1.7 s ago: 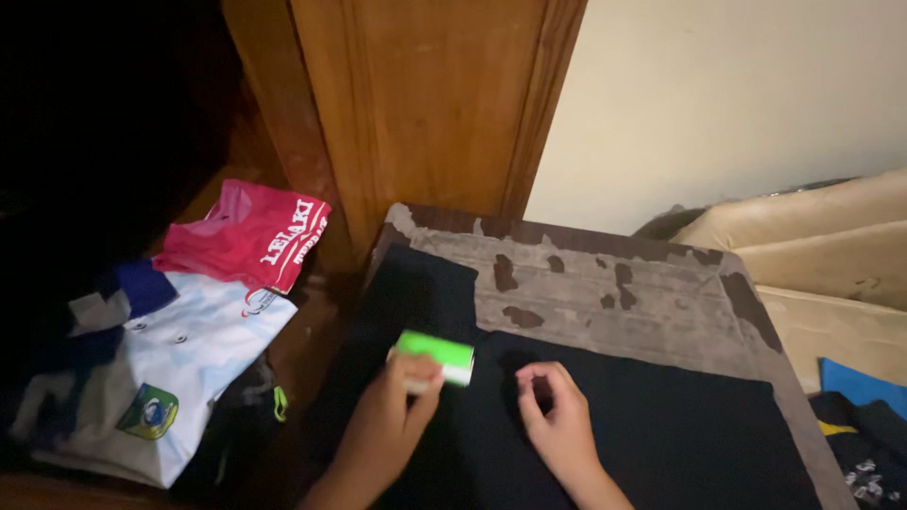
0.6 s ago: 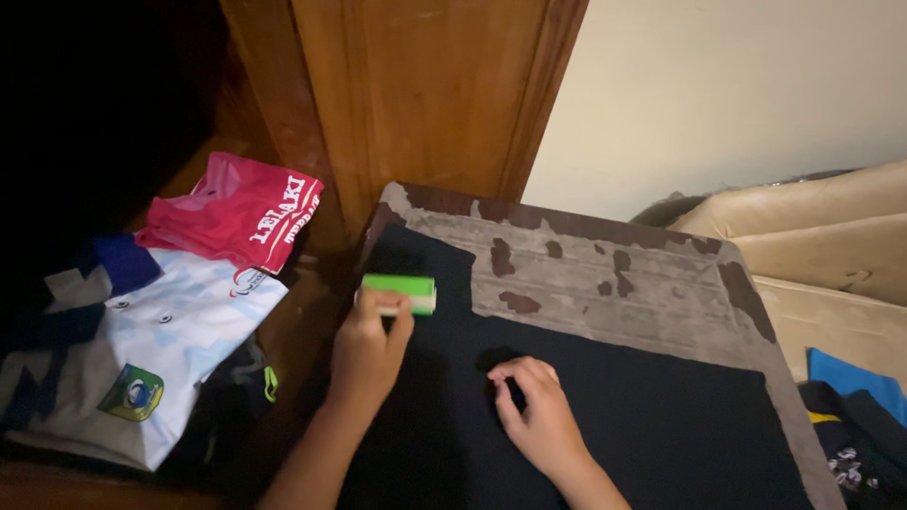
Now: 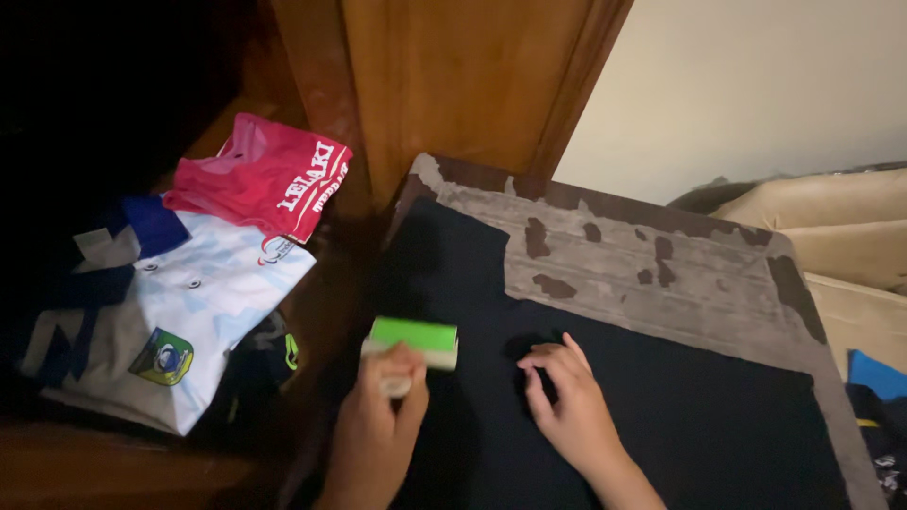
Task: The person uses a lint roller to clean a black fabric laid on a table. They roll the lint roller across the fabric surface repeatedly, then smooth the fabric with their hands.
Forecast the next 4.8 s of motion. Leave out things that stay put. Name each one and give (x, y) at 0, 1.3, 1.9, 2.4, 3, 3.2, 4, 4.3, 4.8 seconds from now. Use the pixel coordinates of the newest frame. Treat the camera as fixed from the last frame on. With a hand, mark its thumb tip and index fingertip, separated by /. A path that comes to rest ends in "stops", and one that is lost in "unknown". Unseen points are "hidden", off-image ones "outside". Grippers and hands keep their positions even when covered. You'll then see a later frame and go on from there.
green lint roller with white handle: (411, 346) (410, 314) (425, 287) (362, 425) (377, 411) (358, 440) (354, 450) outside (357, 431)
left hand: (418, 383)/(403, 376) (407, 341)/(392, 327) (425, 302)/(408, 289) (344, 434)/(335, 432) (365, 419)/(350, 407) (342, 448)/(325, 437) (342, 461)/(324, 441) outside (346, 435)/(331, 420)
right hand: (529, 376)/(526, 363) (528, 371)/(525, 361) (536, 364)/(533, 355) (531, 378)/(529, 363) outside/(698, 468) outside outside outside outside

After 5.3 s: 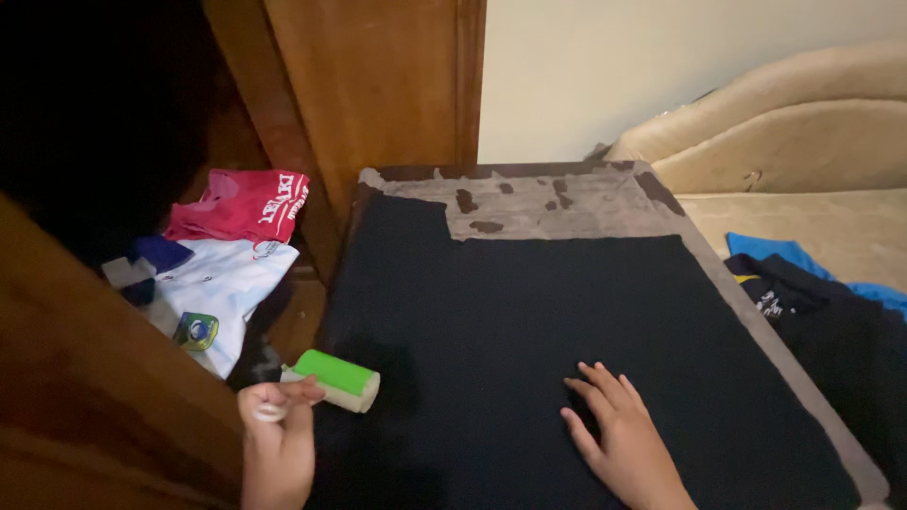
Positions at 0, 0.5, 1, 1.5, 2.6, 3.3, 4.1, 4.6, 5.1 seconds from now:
green lint roller with white handle: (330, 382) (397, 306) (350, 337) (449, 285) (520, 272) (573, 267) (577, 261) (577, 275) (599, 289)
left hand: (295, 393)/(285, 397) (367, 294)/(360, 294) (306, 323)/(299, 326) (416, 269)/(422, 274) (493, 261)/(487, 254) (540, 282)/(539, 240) (476, 269)/(454, 248) stops
right hand: (565, 413)/(568, 381) (570, 428)/(566, 382) (593, 308)/(592, 290) (601, 293)/(596, 279) (601, 287)/(599, 260) (590, 287)/(586, 266) (604, 283)/(605, 273) (605, 285)/(634, 258) (631, 281)/(655, 261)

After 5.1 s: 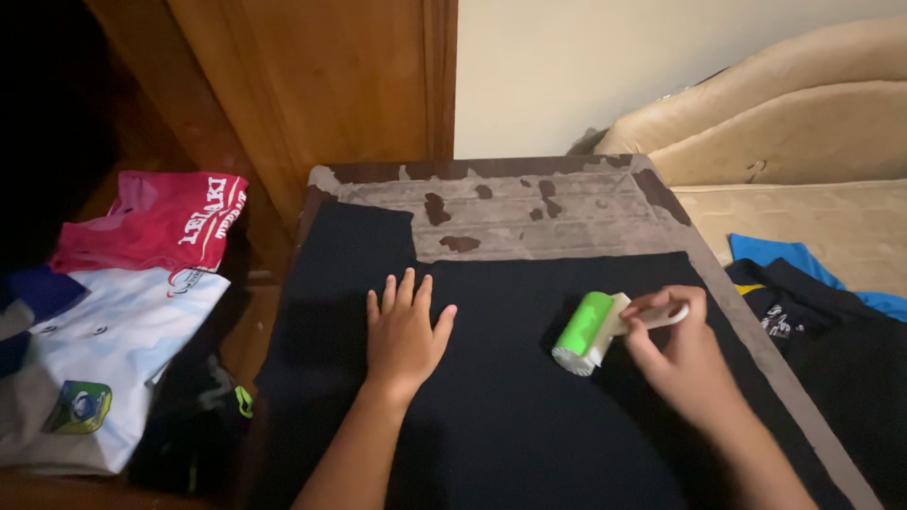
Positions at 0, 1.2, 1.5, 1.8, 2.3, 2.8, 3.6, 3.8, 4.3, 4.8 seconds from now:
green lint roller with white handle: (592, 333) (655, 412) (662, 335) (644, 263) (744, 438) (668, 285) (768, 442) (728, 372) (715, 360) (781, 479)
left hand: (451, 309)/(424, 278) (471, 319)/(460, 286) (481, 324)/(461, 288) stops
right hand: (631, 326)/(661, 303) (689, 427)/(726, 409) (696, 351)/(733, 343) (671, 257)/(706, 250) (783, 450)/(841, 446) (693, 274)/(731, 266) (843, 464)/(893, 473) (774, 388)/(822, 387) (759, 367)/(813, 364) (882, 500)/outside

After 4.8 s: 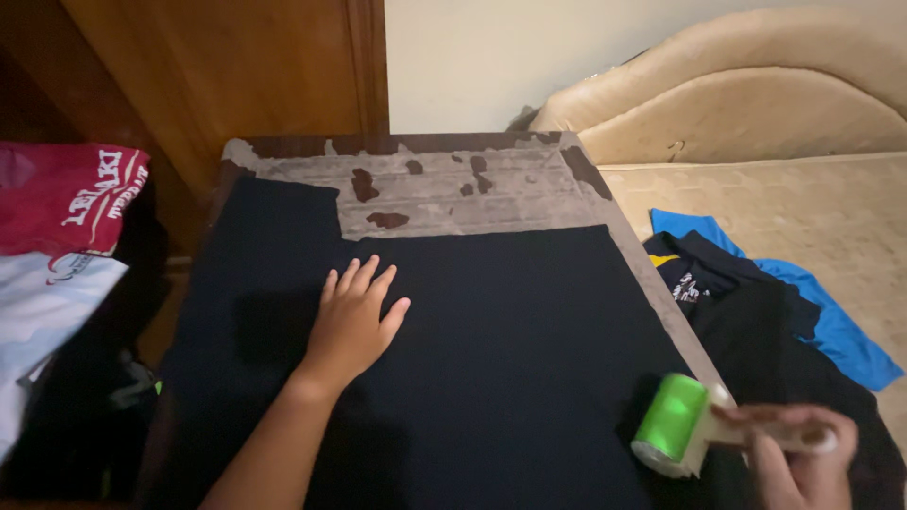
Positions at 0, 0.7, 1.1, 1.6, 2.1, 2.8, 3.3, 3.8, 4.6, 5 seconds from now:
green lint roller with white handle: (682, 426) (612, 373) (685, 397) (461, 433) (634, 388) (474, 379) (625, 394) (623, 394) (566, 369) (619, 348)
right hand: (760, 436)/(791, 418) (676, 371)/(696, 349) (767, 388)/(780, 380) (518, 413)/(526, 381) (708, 373)/(714, 347) (536, 378)/(552, 357) (699, 389)/(714, 364) (693, 383)/(704, 357) (617, 342)/(619, 322) (662, 301)/(658, 291)

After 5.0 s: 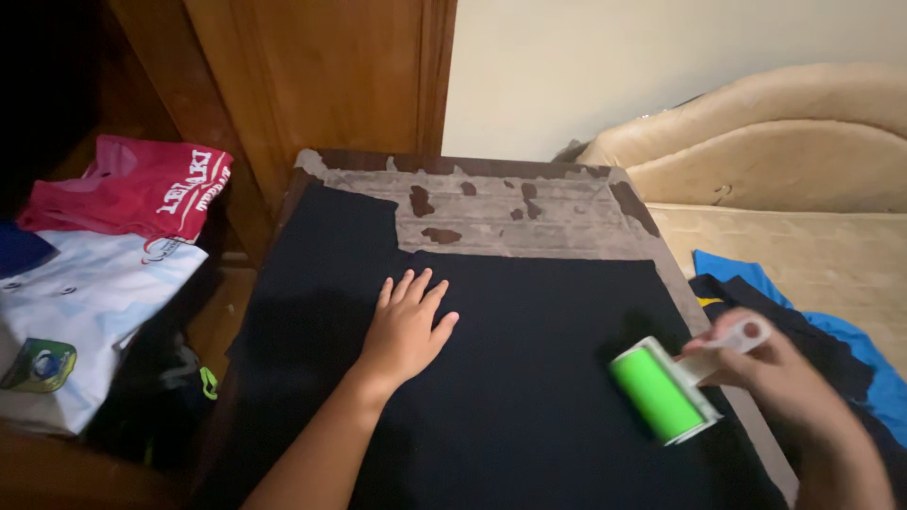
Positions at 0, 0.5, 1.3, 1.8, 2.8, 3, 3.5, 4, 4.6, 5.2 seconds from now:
green lint roller with white handle: (667, 390) (582, 420) (577, 435) (637, 361) (557, 428) (604, 376) (598, 374) (554, 398) (636, 349) (543, 381)
right hand: (716, 346)/(713, 337) (598, 358)/(591, 344) (595, 373)/(588, 355) (678, 322)/(672, 304) (582, 373)/(568, 346) (642, 340)/(634, 311) (644, 340)/(642, 319) (590, 353)/(584, 331) (686, 319)/(688, 299) (582, 351)/(585, 330)

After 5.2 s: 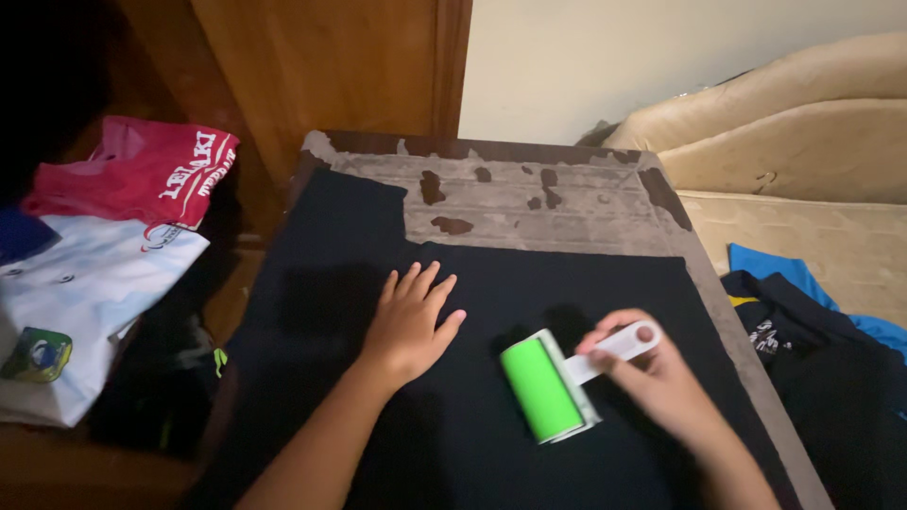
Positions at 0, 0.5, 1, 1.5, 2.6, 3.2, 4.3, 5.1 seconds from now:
green lint roller with white handle: (553, 384) (676, 355) (544, 390) (705, 356) (721, 352) (556, 342) (557, 368) (610, 367)
right hand: (596, 354)/(600, 331) (732, 327)/(735, 301) (591, 358)/(591, 337) (761, 330)/(769, 306) (782, 332)/(795, 305) (608, 335)/(616, 315) (596, 343)/(621, 302) (646, 335)/(667, 300)

